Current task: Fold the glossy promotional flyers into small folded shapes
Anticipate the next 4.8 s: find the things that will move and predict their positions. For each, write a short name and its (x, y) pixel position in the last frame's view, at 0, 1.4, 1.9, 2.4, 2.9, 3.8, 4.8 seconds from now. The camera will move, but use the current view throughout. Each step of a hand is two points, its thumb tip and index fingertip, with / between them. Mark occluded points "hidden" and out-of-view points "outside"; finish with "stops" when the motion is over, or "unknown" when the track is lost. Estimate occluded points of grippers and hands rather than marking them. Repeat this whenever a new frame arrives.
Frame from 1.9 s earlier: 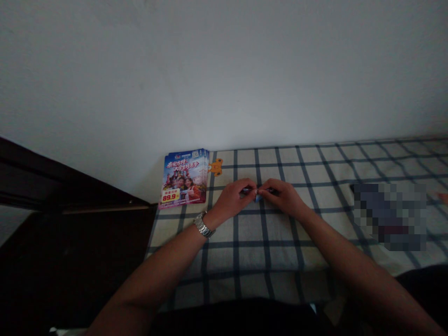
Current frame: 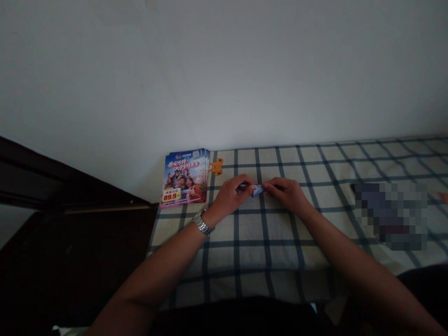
left hand: (254, 188)/(253, 189) (259, 192)/(258, 193) (260, 192)/(256, 185) (260, 191)/(258, 179) (261, 195)/(259, 181) (259, 192)/(258, 179) (255, 189)/(256, 178)
right hand: (264, 186)/(265, 192) (264, 188)/(263, 184) (263, 190)/(260, 181) (261, 192)/(257, 182) (260, 190)/(257, 184) (263, 186)/(255, 182) (264, 188)/(257, 180)

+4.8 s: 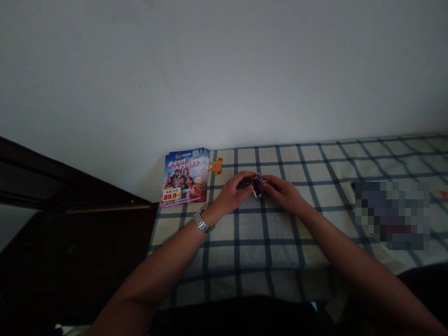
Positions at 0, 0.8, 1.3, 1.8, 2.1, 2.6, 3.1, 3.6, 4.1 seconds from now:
left hand: (255, 188)/(256, 177) (251, 184)/(260, 179) (250, 185)/(261, 181) (254, 185)/(254, 173) (254, 182)/(253, 181) (253, 183)/(251, 181) (255, 184)/(256, 179) (256, 184)/(253, 184) (257, 187)/(255, 187)
right hand: (264, 187)/(257, 179) (267, 180)/(260, 177) (263, 186)/(261, 179) (261, 192)/(260, 180) (261, 196)/(257, 184) (258, 196)/(258, 187) (260, 195)/(259, 189) (259, 194)/(259, 193) (260, 193)/(261, 197)

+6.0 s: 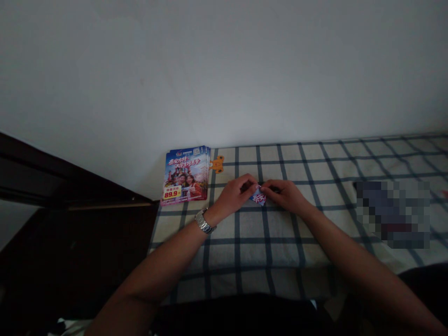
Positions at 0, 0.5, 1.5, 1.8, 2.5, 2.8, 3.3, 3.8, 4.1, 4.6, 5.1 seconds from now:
folded glossy paper flyer: (258, 195) (258, 193) (258, 185) (259, 186) (258, 190) (258, 191) (258, 192) (257, 188) (257, 188) (256, 187) (259, 181)
left hand: (259, 187)/(257, 190) (258, 185)/(254, 188) (254, 183)/(250, 183) (255, 185)/(253, 181) (257, 185)/(254, 186) (256, 187)/(254, 189) (258, 187)/(256, 190) (255, 182)/(252, 185) (255, 183)/(252, 185) (255, 182)/(252, 184) (253, 181)/(249, 180)
right hand: (262, 189)/(262, 195) (264, 186)/(266, 193) (262, 189)/(262, 187) (263, 188)/(263, 188) (262, 188)/(262, 189) (262, 189)/(261, 192) (262, 189)/(259, 190) (261, 189)/(259, 190) (262, 189)/(260, 190) (262, 188)/(260, 189) (264, 186)/(263, 184)

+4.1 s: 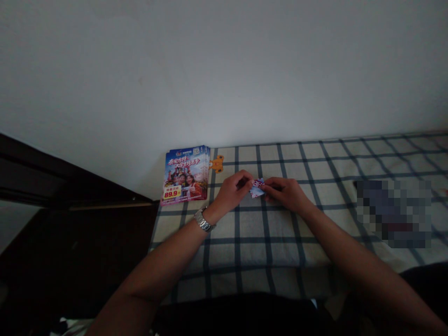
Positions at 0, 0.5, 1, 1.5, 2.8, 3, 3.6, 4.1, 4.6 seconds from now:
right hand: (262, 189)/(260, 190) (262, 188)/(261, 188) (264, 185)/(264, 184) (266, 182)/(266, 181) (263, 189)/(262, 191) (263, 190)/(262, 192) (262, 189)/(258, 188) stops

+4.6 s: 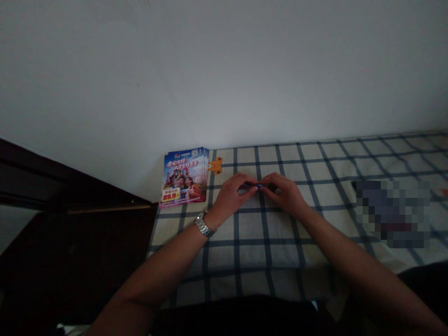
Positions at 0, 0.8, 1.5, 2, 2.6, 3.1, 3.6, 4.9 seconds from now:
left hand: (257, 188)/(256, 185) (256, 187)/(254, 188) (249, 180)/(246, 180) (242, 180)/(247, 178) (243, 181)/(246, 179) (245, 183)/(251, 182) (250, 190)/(253, 183) (253, 189)/(254, 185)
right hand: (261, 189)/(258, 187) (262, 188)/(261, 189) (267, 182)/(265, 180) (269, 182)/(268, 180) (271, 183)/(264, 182) (267, 189)/(263, 182) stops

